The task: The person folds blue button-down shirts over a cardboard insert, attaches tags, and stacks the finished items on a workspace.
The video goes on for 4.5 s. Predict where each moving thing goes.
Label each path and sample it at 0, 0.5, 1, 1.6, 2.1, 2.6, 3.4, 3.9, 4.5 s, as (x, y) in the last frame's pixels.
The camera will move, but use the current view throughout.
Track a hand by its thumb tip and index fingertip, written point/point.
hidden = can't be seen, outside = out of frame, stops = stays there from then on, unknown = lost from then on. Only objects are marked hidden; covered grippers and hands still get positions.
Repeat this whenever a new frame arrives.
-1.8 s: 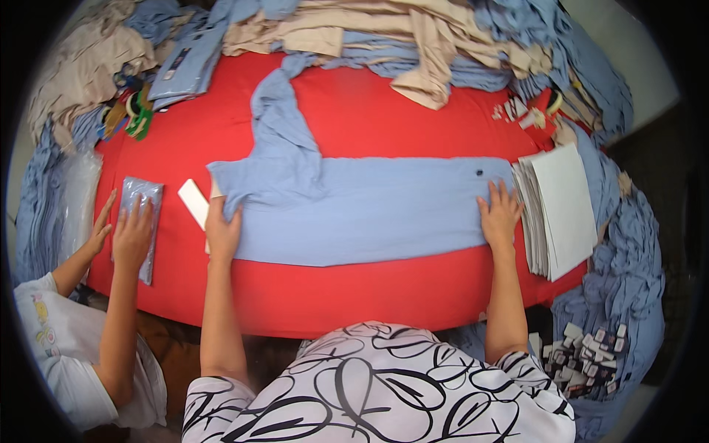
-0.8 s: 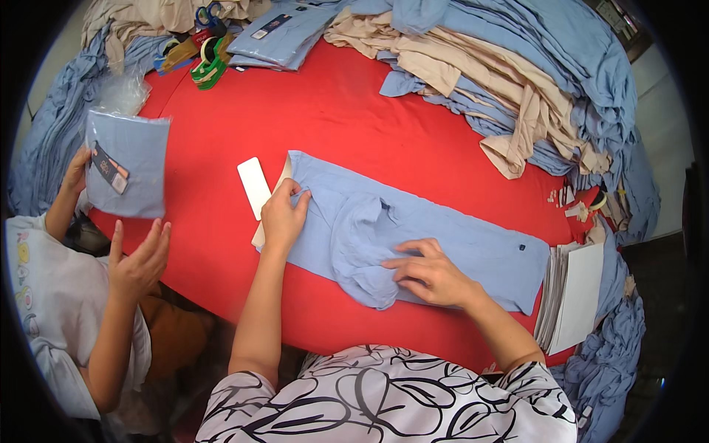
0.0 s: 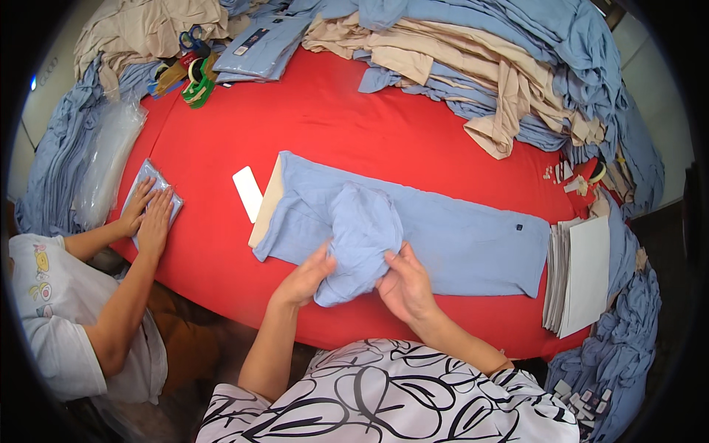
light blue button-down shirt with cardboard insert and tag: (393, 235) (405, 236) (410, 234) (416, 240) (394, 234) (384, 232) (388, 232) (398, 234) (391, 232)
left hand: (339, 257)/(346, 246) (327, 233)/(333, 195) (341, 230)/(341, 194) (458, 275)/(467, 244) (436, 242)/(439, 208) (458, 253)/(458, 232) (475, 218)/(472, 203) (498, 221)/(489, 207) (491, 246)/(477, 230)
right hand: (388, 251)/(384, 236) (389, 219)/(390, 214) (406, 237)/(405, 225) (535, 266)/(547, 265) (481, 247)/(487, 234) (474, 244)/(481, 237) (483, 257)/(489, 257) (493, 250)/(492, 236) (474, 266)/(475, 245)

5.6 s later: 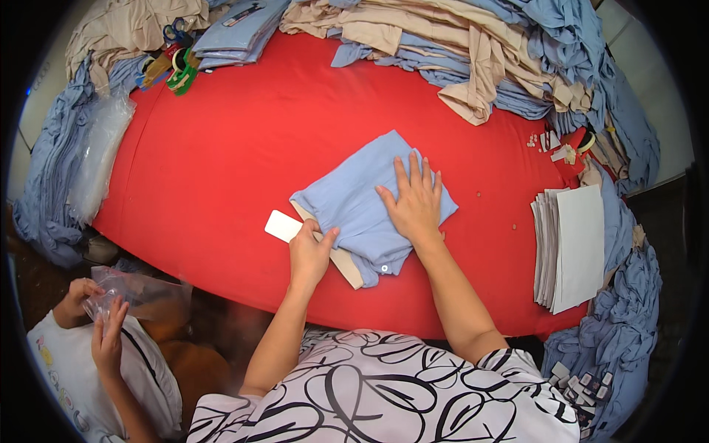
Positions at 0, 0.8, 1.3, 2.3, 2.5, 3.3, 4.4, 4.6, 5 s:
light blue button-down shirt with cardboard insert and tag: (371, 206) (397, 191) (400, 191) (397, 202) (396, 204) (400, 199) (397, 204) (402, 211) (380, 234)
left hand: (334, 227)/(319, 235) (349, 251)/(342, 241) (360, 240)/(350, 239) (355, 264)/(339, 244) (354, 256)/(336, 226) (394, 251)/(395, 199) (357, 238)/(340, 218) (362, 240)/(352, 217) (329, 177)/(327, 188)
right hand: (380, 186)/(400, 157) (427, 229)/(436, 206) (439, 239)/(444, 233) (431, 249)/(440, 260) (438, 242)/(459, 235) (410, 226)/(405, 216) (432, 248)/(455, 241) (440, 250)/(456, 235) (477, 194)/(454, 196)

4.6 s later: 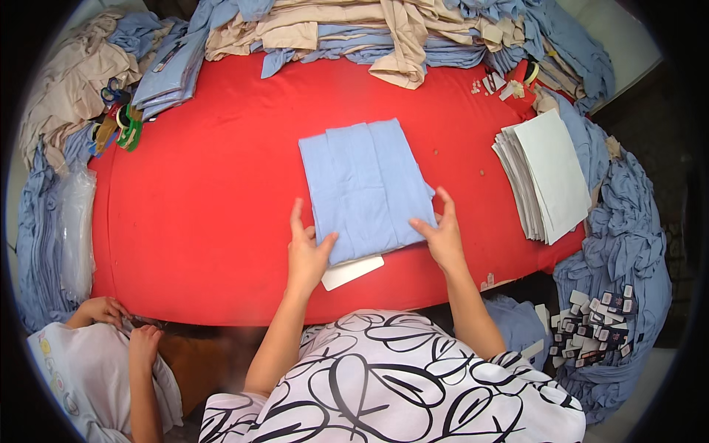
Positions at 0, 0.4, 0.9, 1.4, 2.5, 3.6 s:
light blue button-down shirt with cardboard insert and tag: (367, 190) (348, 218) stops
left hand: (336, 229)/(321, 211) (284, 178)/(286, 190) (294, 166)/(294, 165) (385, 164)/(374, 150) (300, 157)/(295, 146) (342, 220)/(328, 202)
right hand: (414, 216)/(426, 198) (430, 151)/(409, 160) (379, 154)/(378, 150) (393, 162)/(396, 157) (372, 146)/(373, 133) (367, 195)/(367, 193)

